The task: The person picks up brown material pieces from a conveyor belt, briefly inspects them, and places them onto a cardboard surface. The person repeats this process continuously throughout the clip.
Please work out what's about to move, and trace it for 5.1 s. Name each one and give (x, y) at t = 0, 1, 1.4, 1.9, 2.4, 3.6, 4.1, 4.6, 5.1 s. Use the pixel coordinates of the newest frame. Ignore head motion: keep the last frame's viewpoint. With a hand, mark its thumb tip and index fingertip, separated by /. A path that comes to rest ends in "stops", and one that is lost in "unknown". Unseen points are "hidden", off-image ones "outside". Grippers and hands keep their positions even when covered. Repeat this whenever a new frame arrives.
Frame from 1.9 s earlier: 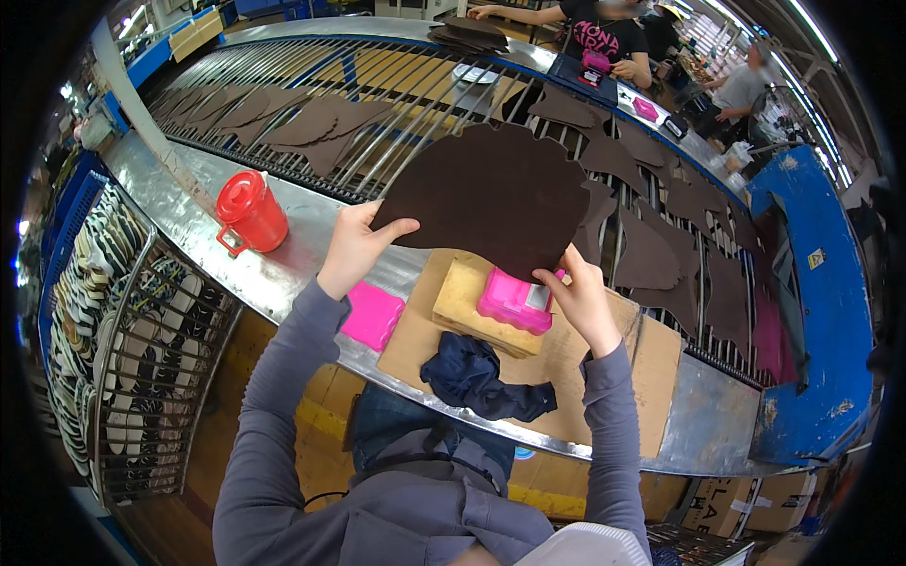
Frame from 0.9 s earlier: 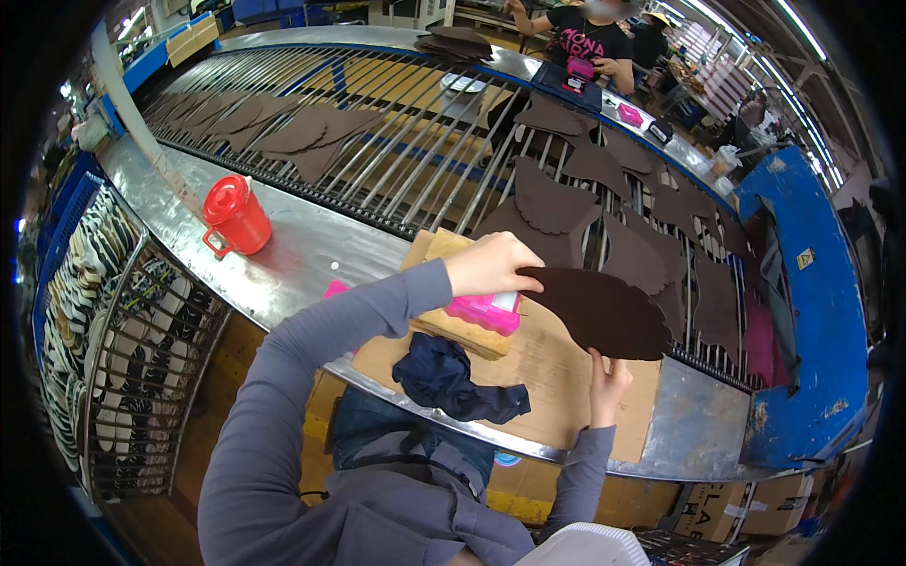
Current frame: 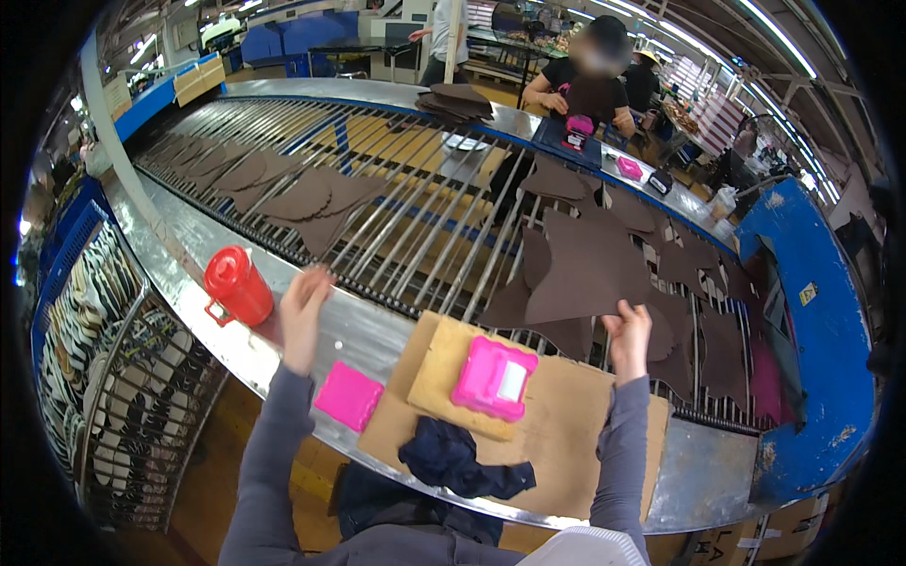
brown scalloped leather piece: (587, 266) (554, 289) stops
brown scalloped leather piece: (297, 197) (297, 197) (297, 197) (297, 197) (297, 197) (347, 205) (444, 189) (489, 268) (450, 322)
left hand: (322, 282)/(322, 269) (281, 350)/(291, 355) (285, 338)/(293, 345) (299, 366)/(306, 378) (304, 383)/(309, 393) (358, 230)/(363, 227) (477, 303)/(477, 271) (358, 300)/(361, 277) (355, 321)/(356, 304)
right hand: (622, 300)/(623, 295) (624, 432)/(613, 417) (496, 547)/(488, 544) (507, 451)/(507, 451) (495, 412)/(495, 409) (523, 494)/(512, 468) (488, 252)/(484, 214) (553, 353)/(548, 315) (521, 362)/(521, 342)

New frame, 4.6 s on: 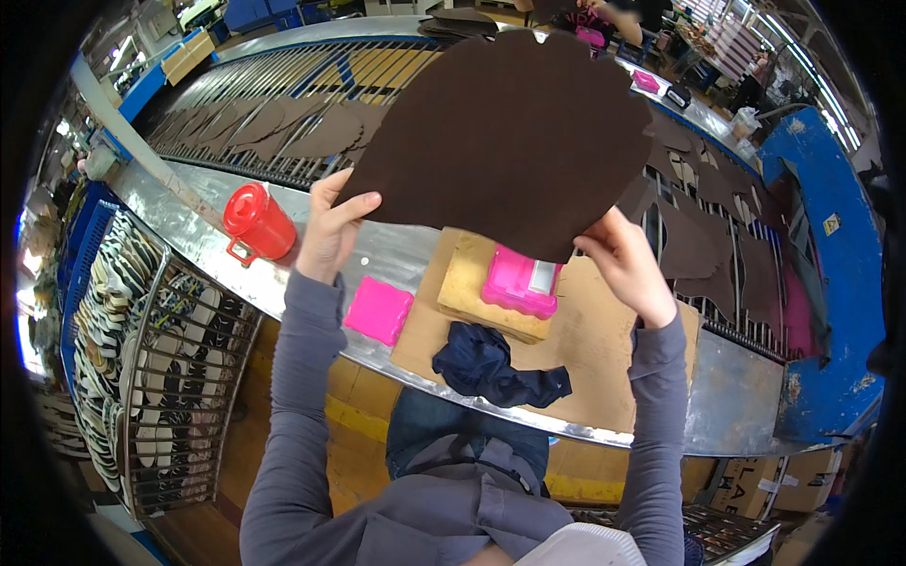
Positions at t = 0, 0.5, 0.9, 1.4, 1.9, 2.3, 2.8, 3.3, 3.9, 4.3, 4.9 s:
brown scalloped leather piece: (510, 139) (475, 204) (480, 207) (585, 266) (653, 282) (599, 113) (503, 145) (509, 163) (535, 86) (494, 171) (518, 222)
left hand: (380, 199)/(381, 177) (379, 227)/(379, 211) (395, 226)/(391, 216) (505, 245)/(501, 230) (589, 276)/(589, 258) (555, 126)/(553, 100) (474, 163)/(471, 153) (486, 173)/(481, 164) (462, 77)/(471, 47) (420, 199)/(423, 181) (453, 219)/(453, 200)
right hand: (582, 241)/(573, 202) (550, 255)/(549, 233) (556, 257)/(555, 237) (603, 307)/(609, 298) (700, 324)/(711, 306) (685, 134)/(675, 106) (658, 220)/(660, 197) (708, 315)/(713, 295) (633, 172)/(645, 136) (570, 251)/(577, 242) (573, 279)/(577, 265)

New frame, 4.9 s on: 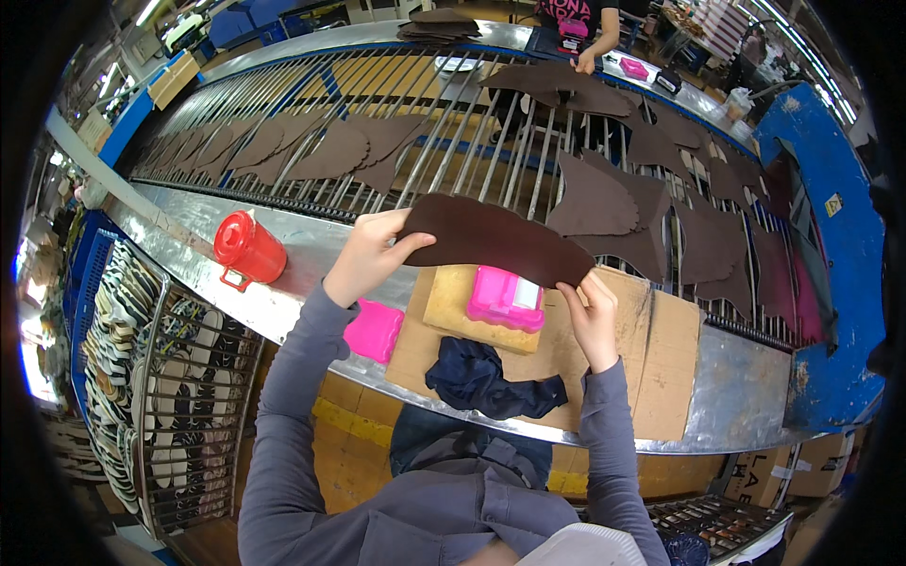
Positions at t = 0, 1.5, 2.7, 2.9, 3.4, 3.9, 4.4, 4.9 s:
brown scalloped leather piece: (495, 238) (521, 140) (534, 174) (530, 174) (544, 190) stops
brown scalloped leather piece: (330, 153) (330, 153) (330, 153) (330, 153) (330, 153) (442, 118) (537, 125) (458, 193)
left hand: (430, 238)/(429, 219) (475, 171)/(477, 167) (498, 205)/(504, 203) (491, 200)/(495, 200) (378, 176)/(377, 177) (400, 119)/(397, 109) (451, 196)/(488, 158) (365, 239)/(392, 219)
right hand: (562, 287)/(566, 273) (687, 346)/(693, 332) (689, 363)/(693, 350) (686, 362)/(691, 348) (678, 353)/(681, 339) (655, 330)/(657, 313) (621, 211)/(626, 174) (533, 268)/(536, 250)

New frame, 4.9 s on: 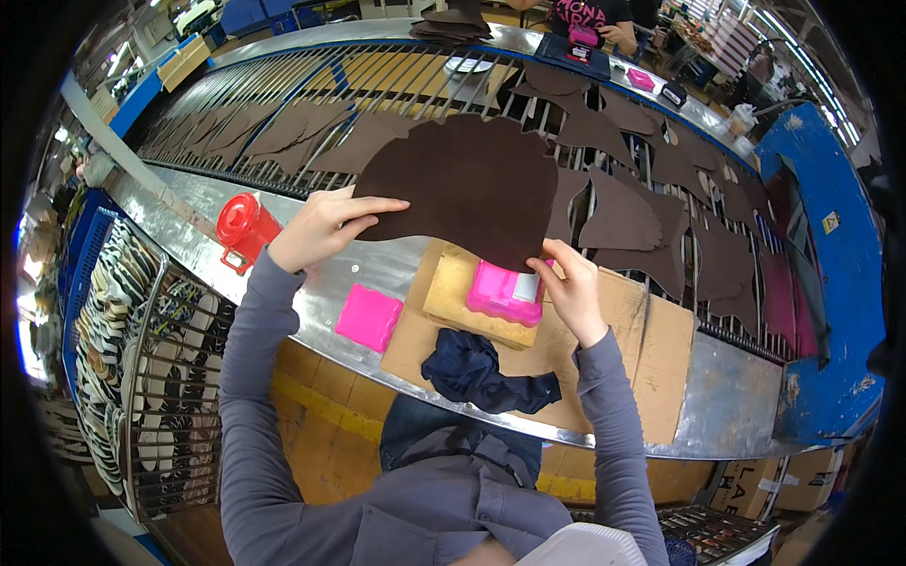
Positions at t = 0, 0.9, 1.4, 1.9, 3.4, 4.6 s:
brown scalloped leather piece: (467, 184) (591, 296) (693, 266) (520, 185) (536, 204) (536, 204)
brown scalloped leather piece: (354, 147) (354, 147) (354, 147) (354, 147) (513, 104) (523, 247)
left hand: (372, 224)/(401, 205) (499, 265)/(531, 269) (604, 265)/(636, 261) (471, 194)/(483, 182) (426, 115)/(445, 85) (431, 253)/(446, 245)
right hand: (534, 263)/(538, 245) (596, 327)/(604, 318) (723, 342)/(737, 332) (564, 225)/(564, 214) (625, 174)/(632, 154) (573, 297)/(578, 293)

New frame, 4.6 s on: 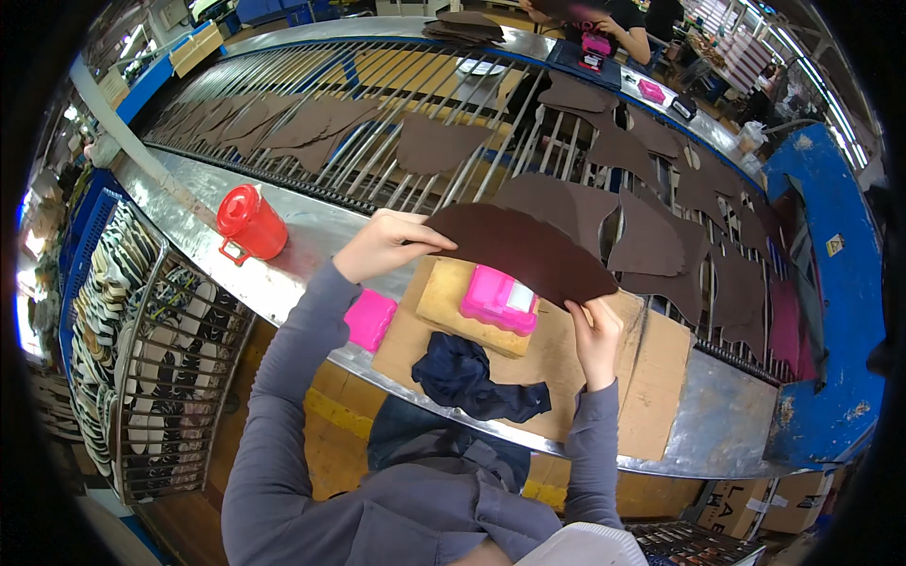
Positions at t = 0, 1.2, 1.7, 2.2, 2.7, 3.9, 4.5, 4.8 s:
brown scalloped leather piece: (524, 250) (659, 198) (584, 185) (585, 200) (584, 199) (585, 207) (586, 202) (617, 208)
brown scalloped leather piece: (437, 144) (437, 144) (437, 144) (455, 148) (465, 143) stops
left hand: (430, 250)/(446, 243) (640, 122)/(640, 124) (479, 123)/(483, 116) (430, 158)/(418, 150) (403, 169)/(399, 153) (295, 302)/(297, 299) (295, 302)/(296, 298) (284, 288)/(284, 283)
right hand: (571, 305)/(577, 301) (698, 256)/(703, 235) (581, 216)/(586, 210) (580, 226)/(584, 224) (609, 210)/(608, 207) (579, 169)/(580, 175) (588, 168)/(591, 171) (606, 179)/(600, 170)

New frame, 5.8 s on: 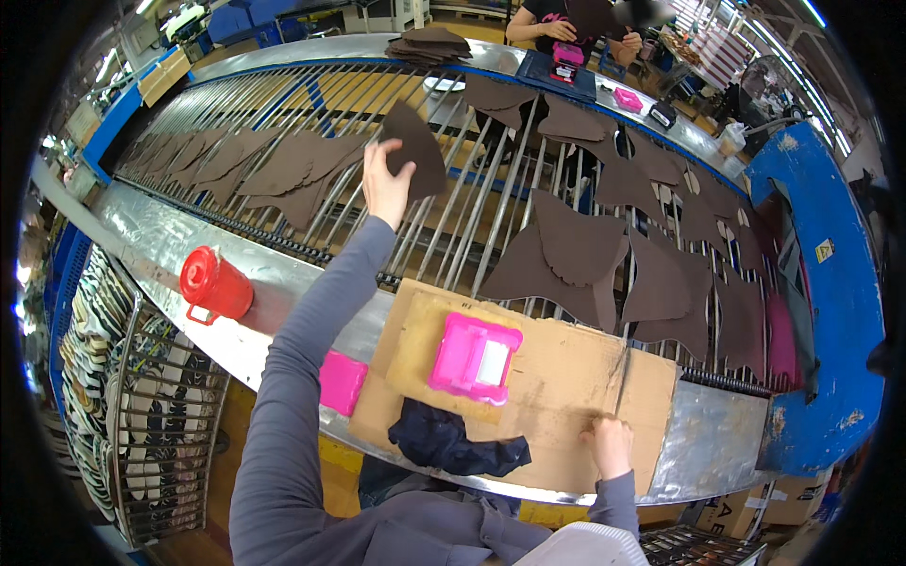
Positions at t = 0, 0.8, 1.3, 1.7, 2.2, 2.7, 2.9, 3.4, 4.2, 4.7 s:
brown scalloped leather piece: (415, 149) (437, 274) (423, 291) (421, 292) (532, 330) (625, 369) (665, 379) (634, 268) (558, 242) (565, 251)
left hand: (410, 164)/(398, 146) (345, 347)/(360, 317) (331, 309)/(352, 299) (322, 303)/(348, 297) (431, 324)/(470, 326) (550, 358)/(585, 365) (597, 368)/(625, 373) (562, 175)/(584, 157) (291, 235)/(288, 228) (304, 198)/(309, 205)
right hand: (589, 439)/(597, 432) (550, 349)/(532, 351) (502, 348)/(506, 328) (499, 347)/(501, 332) (557, 371)/(568, 372) (623, 403)/(630, 404) (671, 423)/(682, 414) (688, 296)/(686, 291) (594, 258)/(594, 255) (622, 270)/(632, 264)

